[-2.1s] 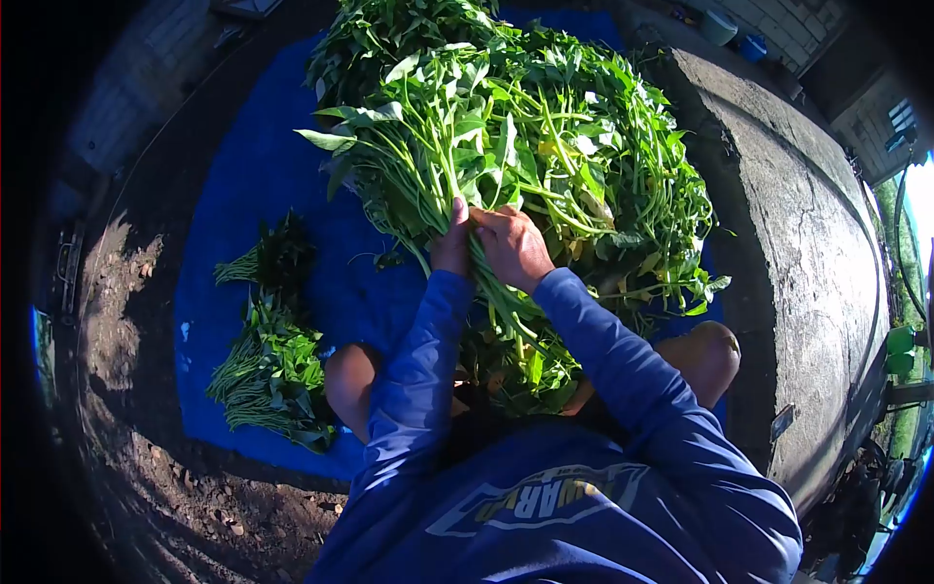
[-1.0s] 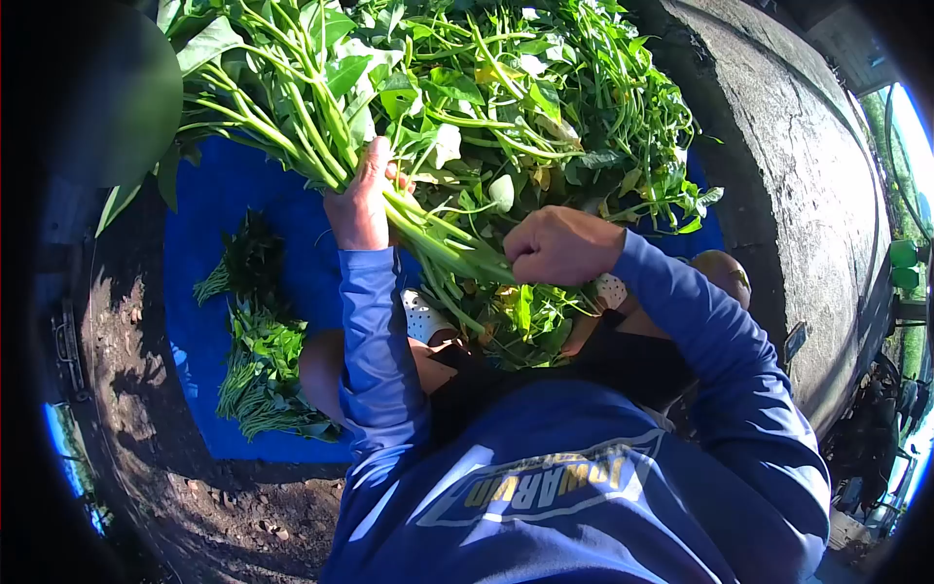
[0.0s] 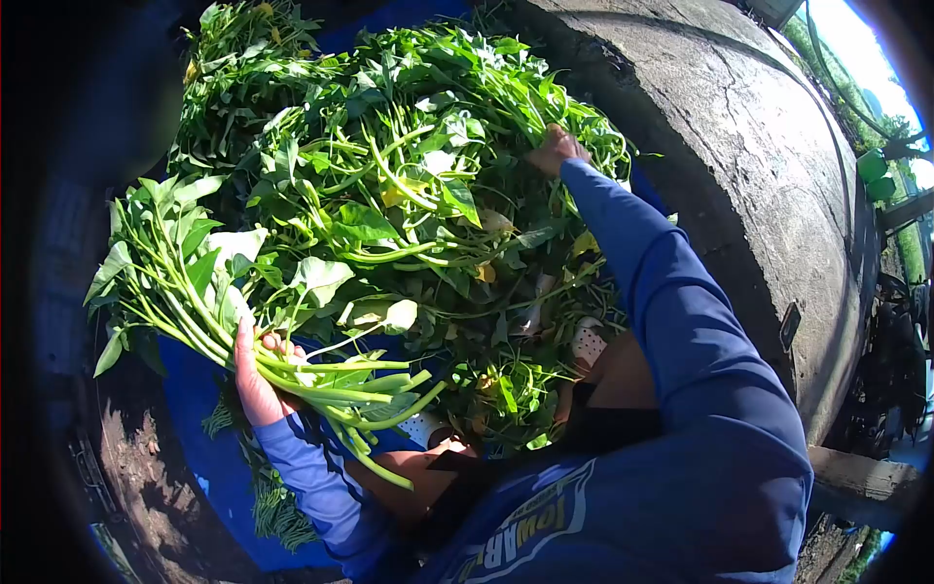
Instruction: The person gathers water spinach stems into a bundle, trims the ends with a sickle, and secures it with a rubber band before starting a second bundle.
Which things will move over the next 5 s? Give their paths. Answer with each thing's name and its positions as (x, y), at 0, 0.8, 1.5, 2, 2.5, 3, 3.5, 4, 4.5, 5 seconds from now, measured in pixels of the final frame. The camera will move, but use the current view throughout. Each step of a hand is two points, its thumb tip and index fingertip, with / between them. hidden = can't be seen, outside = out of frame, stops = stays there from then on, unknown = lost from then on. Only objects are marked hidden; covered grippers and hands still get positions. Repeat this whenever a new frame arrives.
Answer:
bundle of water spinach: (231, 333) (235, 337) (227, 352) (211, 394) (218, 397) (244, 360) (276, 341) (298, 323) (301, 319) (308, 313)
loose handful of water spinach: (528, 109) (524, 109) outside (288, 113) (386, 217) (374, 257) stops
water spinach stem: hidden hidden hidden hidden hidden (368, 112) (339, 102) (352, 155) (368, 120) (306, 249)
left hand: (240, 325)/(253, 331) (248, 331)/(264, 339) (237, 341)/(254, 349) (214, 373)/(232, 369) (225, 379)/(240, 378) (258, 347)/(275, 343) (293, 328)/(310, 339) (321, 318)/(337, 313) (328, 320)/(337, 319) (326, 313)/(364, 300)
right hand: (530, 155)/(554, 127) (534, 137)/(543, 147) outside (402, 112)/(390, 56) (420, 200)/(427, 201) (418, 131)/(413, 127) (416, 202)/(418, 169) (438, 206)/(425, 191) (414, 192)/(430, 176) (361, 333)/(349, 307)

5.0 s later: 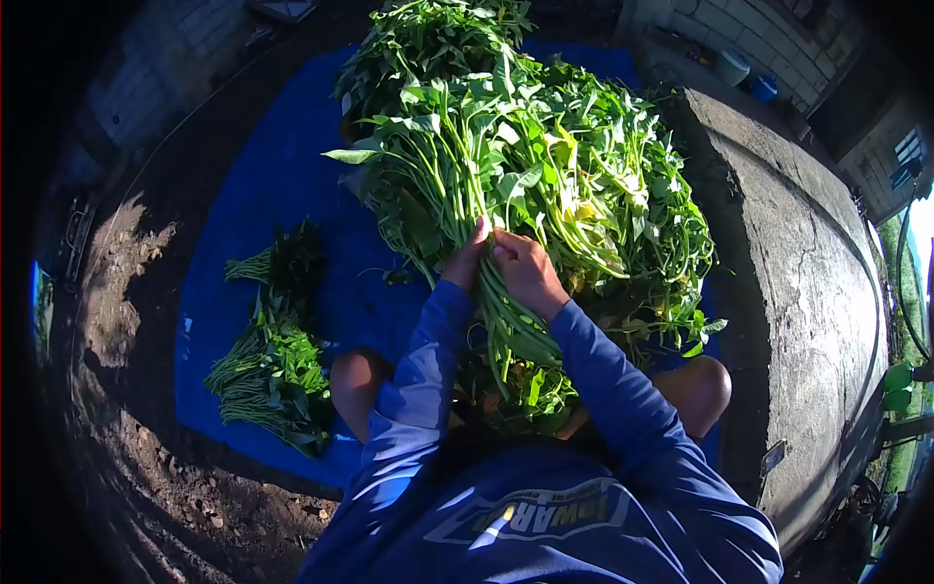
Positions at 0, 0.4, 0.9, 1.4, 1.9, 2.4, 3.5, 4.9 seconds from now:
bundle of water spinach: (461, 212) (457, 226) (434, 218) (441, 227) (441, 230) (454, 227) (436, 223) (443, 235)
water spinach stem: hidden hidden hidden (552, 162) (560, 110) (458, 200) hidden hidden
left hand: (479, 220)/(502, 234) (485, 242)/(483, 242) (457, 219)/(464, 221) (465, 229)/(469, 238) (467, 234)/(466, 231) (475, 232)/(481, 239) (428, 214)/(447, 222) (436, 216)/(453, 225)
right hand: (497, 249)/(497, 228) (488, 286)/(502, 232) (572, 243)/(579, 233) (585, 207)/(579, 205) (598, 184)/(595, 159) (499, 293)/(497, 279) (588, 339)/(585, 313) (543, 369)/(530, 358)

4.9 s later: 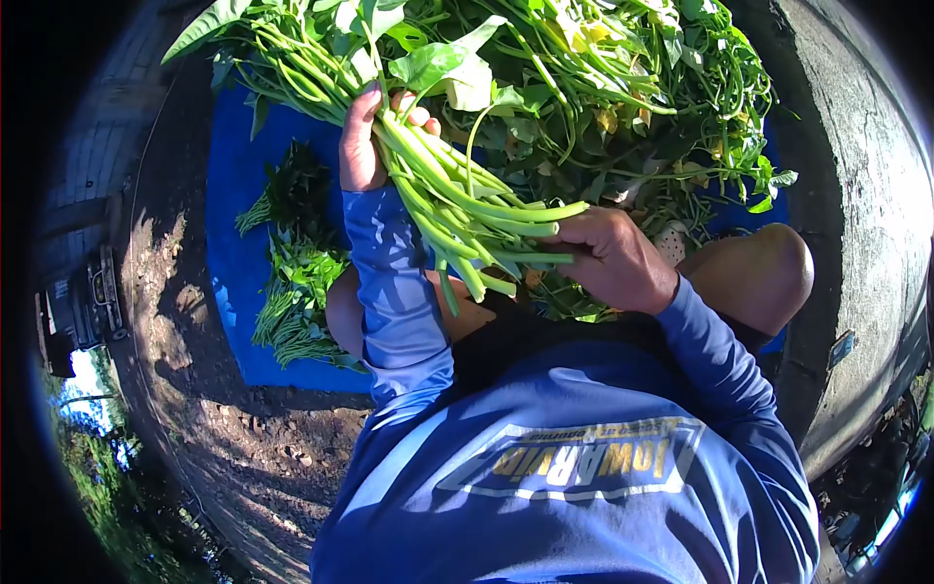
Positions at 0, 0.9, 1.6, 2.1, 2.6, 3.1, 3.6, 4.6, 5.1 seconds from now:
bundle of water spinach: (372, 114) (357, 110) (368, 92) (385, 95) (393, 95) (426, 98) (409, 101) (415, 104) (392, 114)
water spinach stem: hidden hidden outside outside (505, 3) (431, 74) (423, 26) (416, 60) hidden
left hand: (365, 92)/(393, 93) (384, 98)/(395, 95) (403, 104)/(412, 91) (415, 93)/(426, 93) (431, 92)/(439, 88) (443, 102)/(459, 99) (451, 91)/(450, 88) (446, 98)/(427, 92) (412, 105)/(434, 105)
right hand: (564, 257)/(543, 242) (552, 269)/(553, 262) (625, 6)/(625, 8) (697, 21)/(679, 22) (636, 98)/(624, 93) (525, 165)/(518, 131) (538, 113)/(538, 94) (509, 151)/(502, 123) (550, 125)/(543, 115)

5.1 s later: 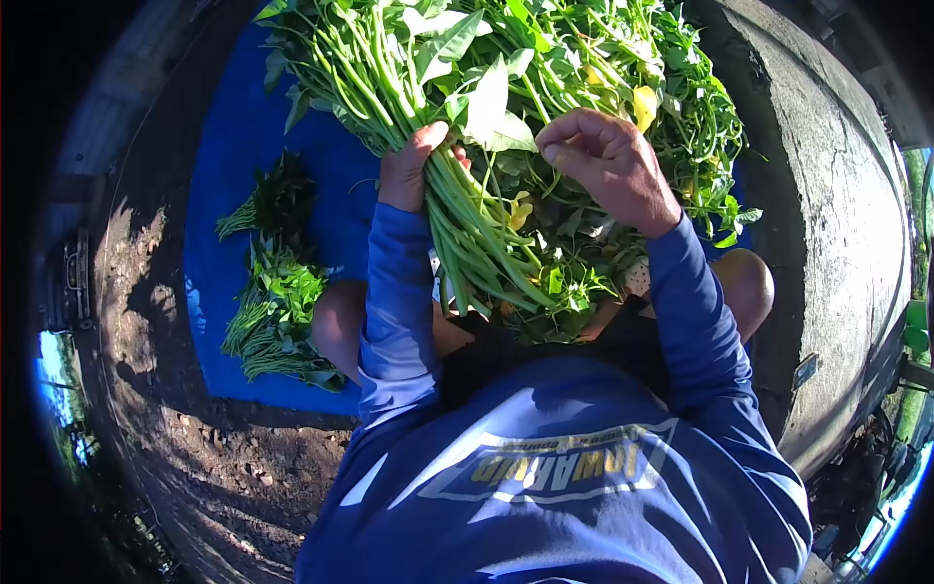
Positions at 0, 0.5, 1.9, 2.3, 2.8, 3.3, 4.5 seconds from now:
bundle of water spinach: (409, 131) (395, 127) (389, 115) (391, 118) (409, 125) stops
water spinach stem: hidden hidden (551, 26) outside (425, 35) hidden hidden
left hand: (430, 125)/(446, 129) (405, 113)/(416, 120) (425, 118)/(429, 123) (430, 114)/(434, 121) (435, 120)/(448, 130) (448, 145)/(444, 138) (439, 126)/(444, 128)
right hand: (556, 157)/(549, 148) (569, 284)/(569, 278) (579, 72)/(583, 72) (614, 53)/(593, 24) (480, 115)/(465, 80) (476, 171)/(465, 151) (584, 31)/(574, 2)

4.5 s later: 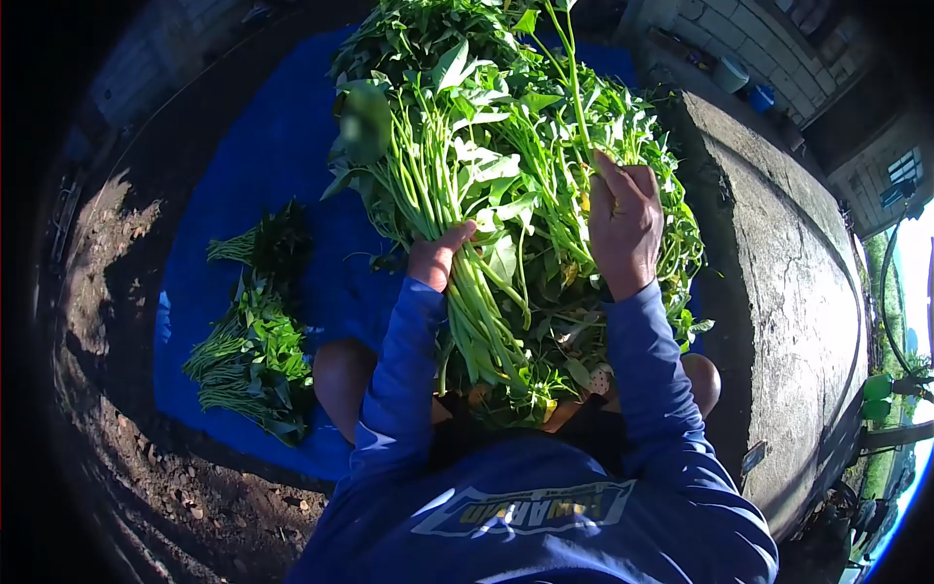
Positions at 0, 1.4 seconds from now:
bundle of water spinach: (438, 219) (424, 233)
left hand: (465, 226)/(467, 228) (449, 233)/(445, 230)
right hand: (602, 181)/(601, 157) (496, 256)/(491, 238)

